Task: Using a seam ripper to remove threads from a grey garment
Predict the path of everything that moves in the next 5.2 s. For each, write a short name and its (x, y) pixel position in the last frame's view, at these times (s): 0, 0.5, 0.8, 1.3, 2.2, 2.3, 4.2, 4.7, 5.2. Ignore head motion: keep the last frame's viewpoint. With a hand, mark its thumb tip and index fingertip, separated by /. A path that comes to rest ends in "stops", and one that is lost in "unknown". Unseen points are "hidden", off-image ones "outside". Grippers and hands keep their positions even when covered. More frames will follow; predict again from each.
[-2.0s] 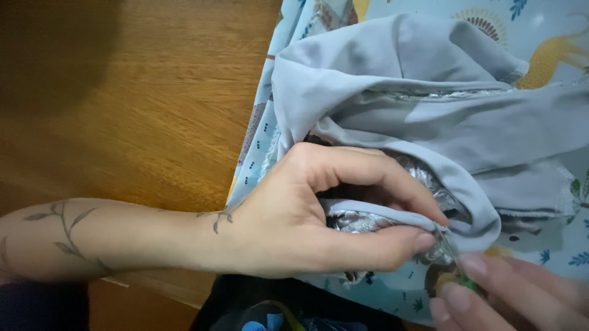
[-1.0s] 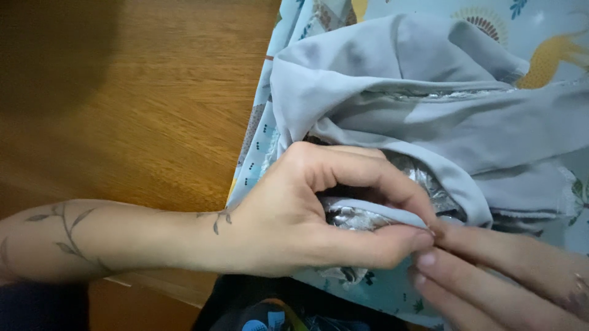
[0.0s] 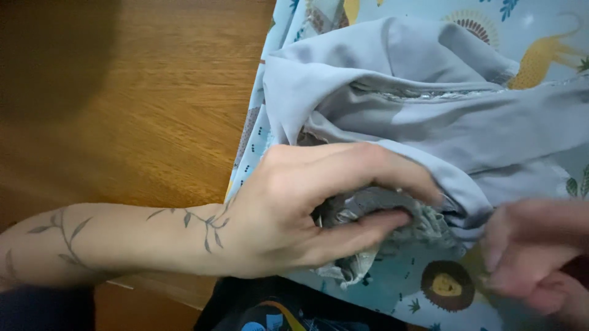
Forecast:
left hand: (408, 214)/(424, 195) (411, 234)/(424, 207) (413, 227)/(421, 202) (414, 232)/(423, 204) (413, 236)/(422, 213) (414, 237)/(422, 213) (406, 256)/(416, 241) (410, 256)/(419, 254) (398, 239)/(414, 257)
right hand: (540, 296)/(522, 212) (551, 238)/(476, 220) (478, 255)/(462, 198) (457, 246)/(453, 247) (456, 250)/(450, 224) (457, 249)/(451, 224) unknown

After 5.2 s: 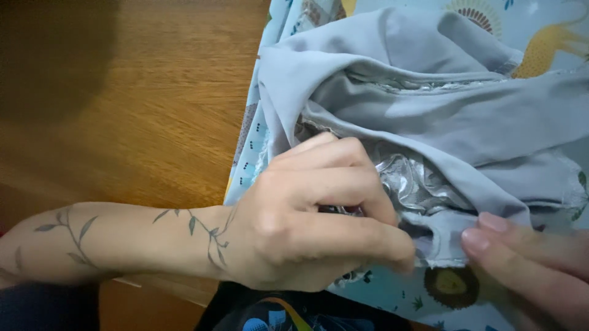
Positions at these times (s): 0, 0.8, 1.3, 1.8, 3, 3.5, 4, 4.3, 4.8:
green-handled seam ripper: hidden hidden (553, 249) (482, 255) (501, 227) (492, 256) (485, 260) (480, 263) (534, 246)
left hand: (392, 239)/(411, 256) (419, 274)/(432, 240) (413, 256)/(415, 239) (410, 221)/(408, 194) (413, 238)/(426, 197) (410, 237)/(420, 222) (415, 239)/(423, 227) (416, 240)/(423, 228) (419, 245)/(428, 227)
right hand: (494, 290)/(466, 234) (470, 230)/(441, 187) (519, 253)/(465, 227) (464, 243)/(450, 196) (493, 233)/(472, 203) (448, 240)/(429, 211) (442, 257)/(428, 219) (444, 257)/(433, 222) (482, 240)/(488, 248)

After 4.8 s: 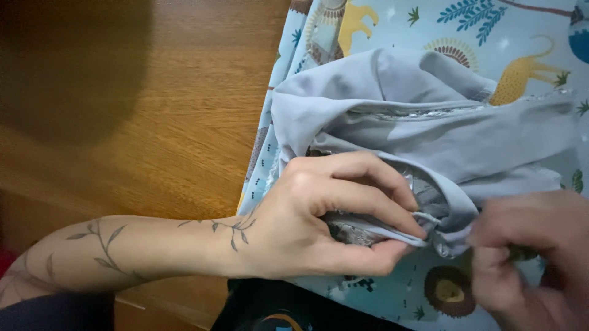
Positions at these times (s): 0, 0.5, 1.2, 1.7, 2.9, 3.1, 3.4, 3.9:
grey garment with silver lining: (402, 160) (402, 161) (402, 160) (401, 161) (404, 163) (407, 164) (414, 163) (434, 165)
green-handled seam ripper: (520, 253) (485, 249) (484, 260) (503, 238) (494, 248) (526, 239) hidden hidden
left hand: (411, 249)/(418, 232) (407, 244)/(420, 232) (406, 244)/(420, 230) (406, 245)/(417, 232) (412, 249)/(424, 237) (411, 248)/(421, 238) (407, 238)/(414, 233) (407, 193)/(402, 188)
right hand: (473, 248)/(480, 257) (437, 232)/(436, 210) (446, 237)/(432, 213) (459, 226)/(466, 217) (460, 227)/(460, 213) (473, 229)/(486, 215) unknown

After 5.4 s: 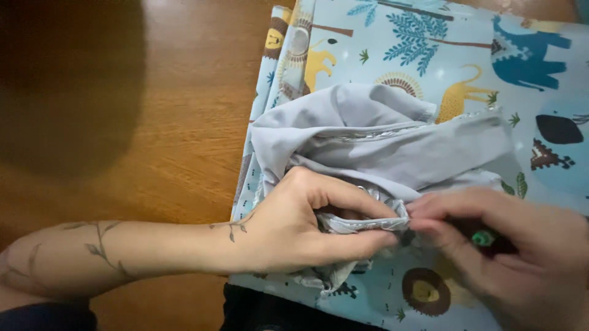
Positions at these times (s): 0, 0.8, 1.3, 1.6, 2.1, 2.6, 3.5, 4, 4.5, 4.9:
grey garment with silver lining: (373, 177) (377, 172) (369, 168) (367, 166) (367, 166) (368, 165) (376, 178) (370, 166) stops
green-handled seam ripper: (482, 239) (522, 241) hidden hidden hidden hidden hidden hidden hidden hidden
left hand: (389, 240)/(401, 227) (398, 230)/(400, 240) (387, 216)/(396, 230) (387, 217)/(395, 230) (386, 217)/(395, 231) (387, 216)/(397, 230) (390, 216)/(403, 225) (390, 215)/(400, 227) (391, 214)/(396, 231) (389, 215)/(395, 230)
right hand: (421, 220)/(416, 220) (491, 247)/(473, 214) (465, 289)/(447, 245) (464, 290)/(444, 247) (457, 271)/(444, 239) (461, 295)/(450, 240) (439, 258)/(442, 264) (450, 265)/(466, 275) unknown

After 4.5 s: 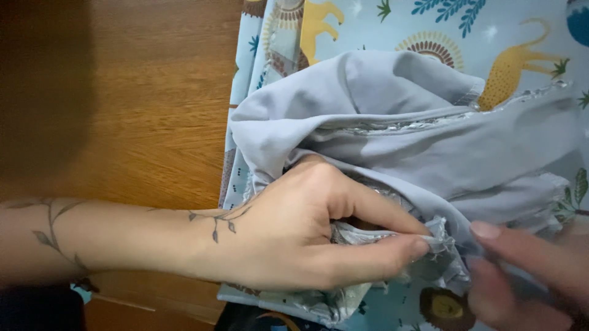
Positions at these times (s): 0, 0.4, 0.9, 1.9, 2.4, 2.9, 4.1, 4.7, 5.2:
green-handled seam ripper: hidden hidden hidden hidden hidden hidden (552, 318) (563, 314) (540, 313)
left hand: (420, 250)/(421, 262) (417, 252)/(420, 261) (417, 255)/(434, 257) (419, 255)/(435, 255) (423, 254)/(449, 238) (428, 254)/(453, 235) (431, 250)/(458, 235) (428, 256)/(451, 240) (427, 247)/(443, 242)

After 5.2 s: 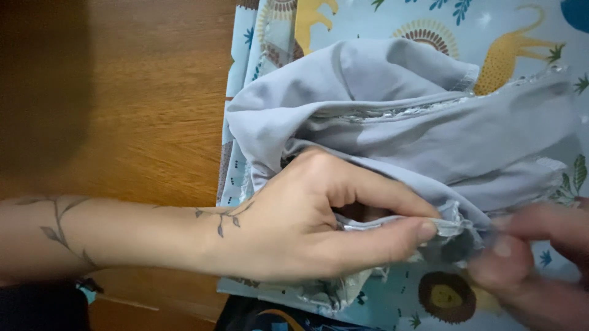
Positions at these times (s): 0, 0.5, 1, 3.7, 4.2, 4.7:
green-handled seam ripper: (541, 303) (519, 303) (497, 303) hidden hidden hidden
left hand: (425, 233)/(441, 229) (421, 220)/(433, 227) (437, 226)/(449, 251) (420, 244)/(430, 257) (419, 244)/(426, 256) (418, 255)/(421, 262)
right hand: (487, 252)/(505, 229) (512, 284)/(515, 223) (455, 284)/(511, 316) unknown

